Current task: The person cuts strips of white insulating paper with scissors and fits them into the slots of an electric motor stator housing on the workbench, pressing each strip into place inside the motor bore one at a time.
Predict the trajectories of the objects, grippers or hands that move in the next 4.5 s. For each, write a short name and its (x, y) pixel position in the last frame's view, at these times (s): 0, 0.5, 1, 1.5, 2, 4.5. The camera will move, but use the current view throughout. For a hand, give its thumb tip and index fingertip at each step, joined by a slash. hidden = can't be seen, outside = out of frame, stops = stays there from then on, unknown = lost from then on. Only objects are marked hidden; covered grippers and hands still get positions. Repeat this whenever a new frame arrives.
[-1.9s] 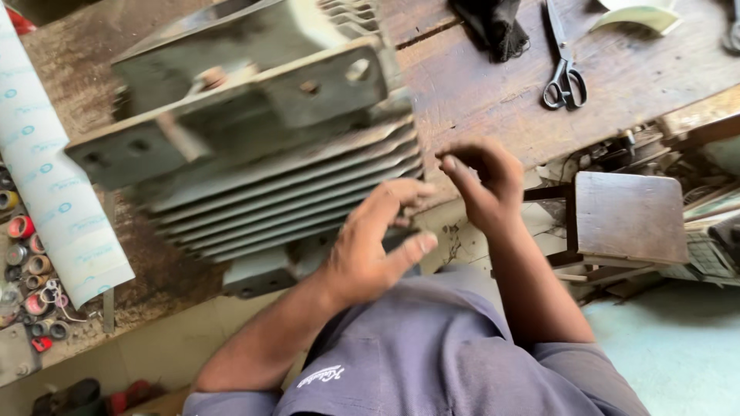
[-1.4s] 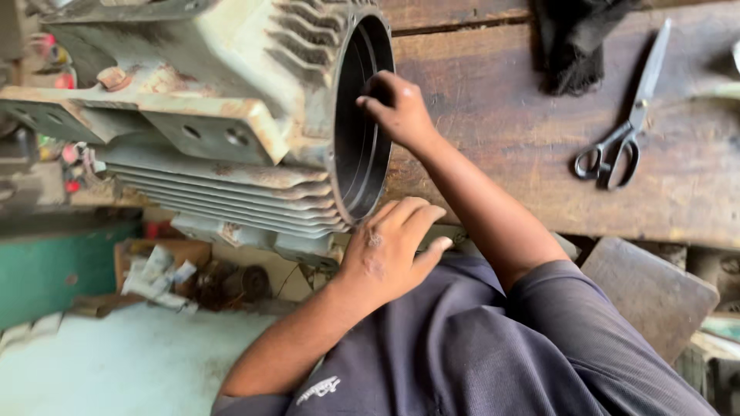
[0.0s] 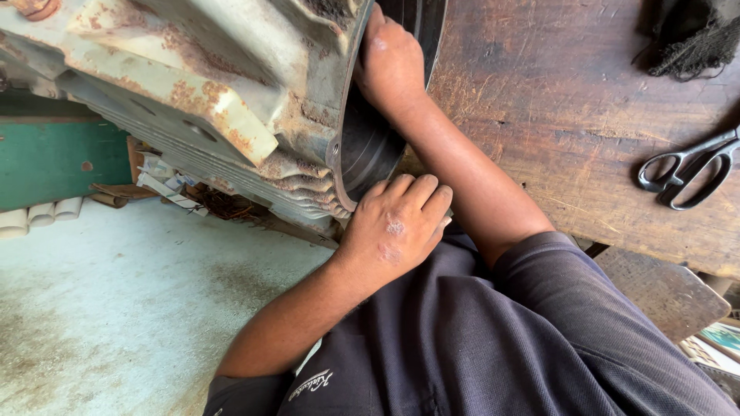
left hand: (442, 221)/(444, 192) (442, 221)/(443, 190) (440, 222)/(440, 193) (439, 221)/(441, 191) (438, 223)/(439, 194) (437, 279)/(444, 241)
right hand: (351, 41)/(369, 17) (354, 29)/(362, 5) (352, 42)/(365, 20) (358, 37)/(365, 25) (351, 34)/(363, 27) (357, 19)/(357, 7)

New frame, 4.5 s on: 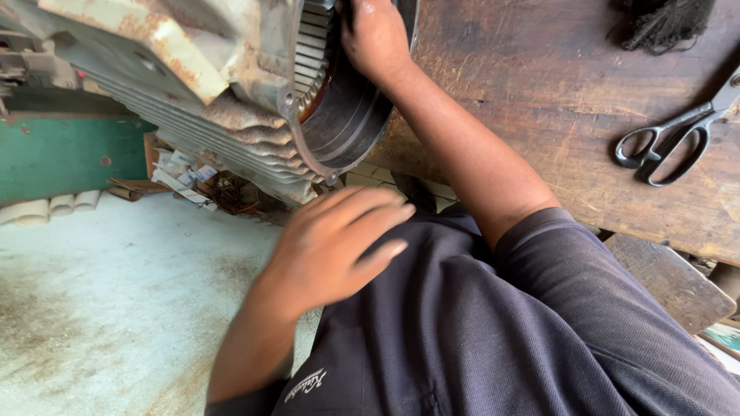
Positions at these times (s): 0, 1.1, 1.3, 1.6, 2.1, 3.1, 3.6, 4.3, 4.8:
left hand: (399, 247)/(404, 209) outside outside outside/(338, 2) (329, 5)/(322, 39) outside/(341, 30) unknown

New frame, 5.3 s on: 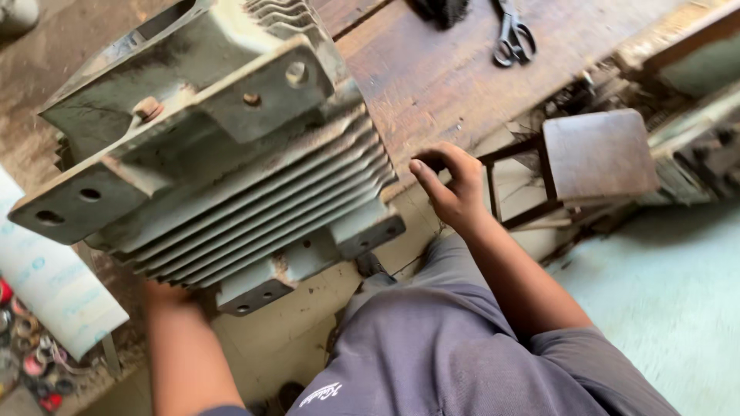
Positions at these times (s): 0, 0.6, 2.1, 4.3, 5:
left hand: (152, 229)/(168, 230) (436, 225)/(428, 223) (387, 131)/(350, 127) (290, 120)/(288, 136) (316, 119)/(274, 124)
right hand: (414, 165)/(419, 161) (333, 127)/(329, 115) unknown

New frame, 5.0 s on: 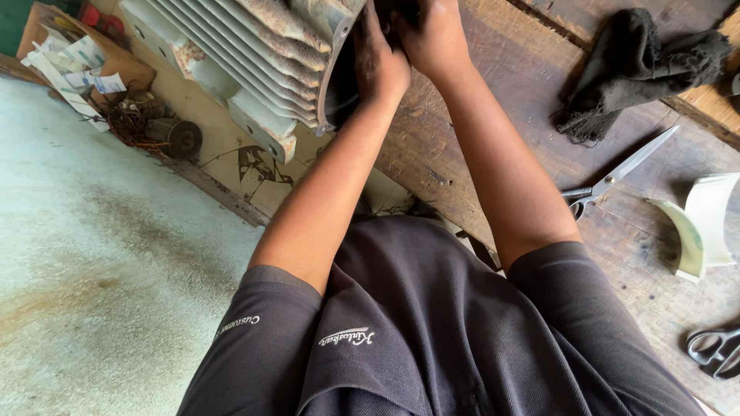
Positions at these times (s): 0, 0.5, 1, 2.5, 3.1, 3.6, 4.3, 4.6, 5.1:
white insulating paper strip: (689, 238) (689, 238) (689, 238) (702, 226) (442, 249) (336, 235) (317, 248) (342, 254) (459, 254)
left hand: (400, 22)/outside (407, 39)/outside (411, 46)/outside (502, 186)/(499, 186) (444, 211)/(452, 220) (363, 198)/(367, 197) (350, 204)/(352, 199) (370, 210)/(371, 207) (431, 199)/(432, 192)

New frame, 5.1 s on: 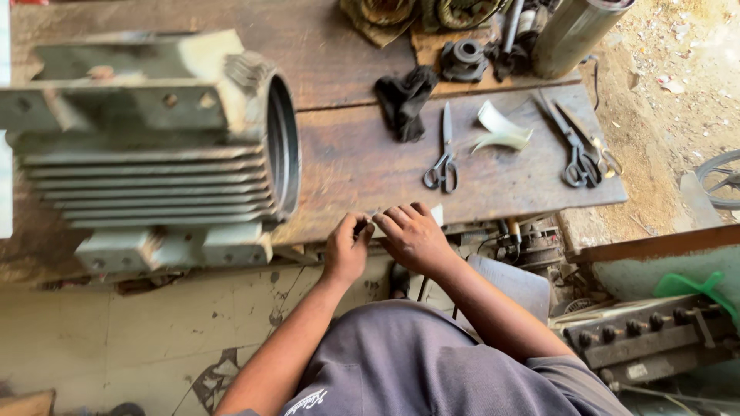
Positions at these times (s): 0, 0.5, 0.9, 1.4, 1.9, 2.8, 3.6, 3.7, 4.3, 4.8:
white insulating paper strip: (407, 217) (416, 176) (407, 158) (401, 153) (406, 160) (400, 157) (411, 175) (412, 175) (405, 170) (403, 171)
left hand: (370, 225)/(367, 222) (385, 187)/(383, 183) (378, 173)/(376, 171) (372, 172)/(370, 170) (379, 165)/(374, 162) (380, 189)/(375, 187) (393, 176)/(390, 171) (393, 177)/(390, 174) (379, 176)/(378, 172) (373, 180)/(373, 176)
right hand: (384, 242)/(376, 217) (405, 194)/(398, 169) (394, 174)/(389, 151) (388, 167)/(382, 146) (391, 178)/(386, 152) (407, 146)/(405, 138) (409, 184)/(407, 176) (409, 183)/(407, 175) (400, 187)/(392, 160) (395, 185)/(388, 160)

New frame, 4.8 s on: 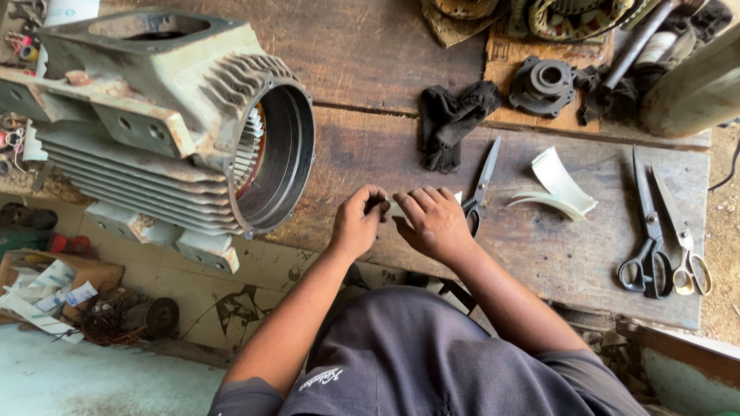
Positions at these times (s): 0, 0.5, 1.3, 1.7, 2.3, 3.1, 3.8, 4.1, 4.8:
white insulating paper strip: (416, 207) (399, 202) (356, 275) (350, 282) (366, 260) (382, 207) (373, 197) (374, 203) (378, 211)
left hand: (385, 204)/(385, 201) (372, 205)/(372, 204) (346, 261)/(346, 255) (342, 263)/(344, 258) (357, 244)/(359, 240) (349, 212)/(345, 204) (346, 205)/(343, 196) (352, 205)/(349, 198) (349, 216)/(349, 208)
right hand: (399, 222)/(398, 194) (379, 223)/(375, 198) (341, 293)/(348, 262) (330, 299)/(336, 268) (348, 283)/(352, 249) (364, 228)/(357, 204) (355, 216)/(350, 193) (362, 222)/(355, 197) (359, 224)/(354, 208)

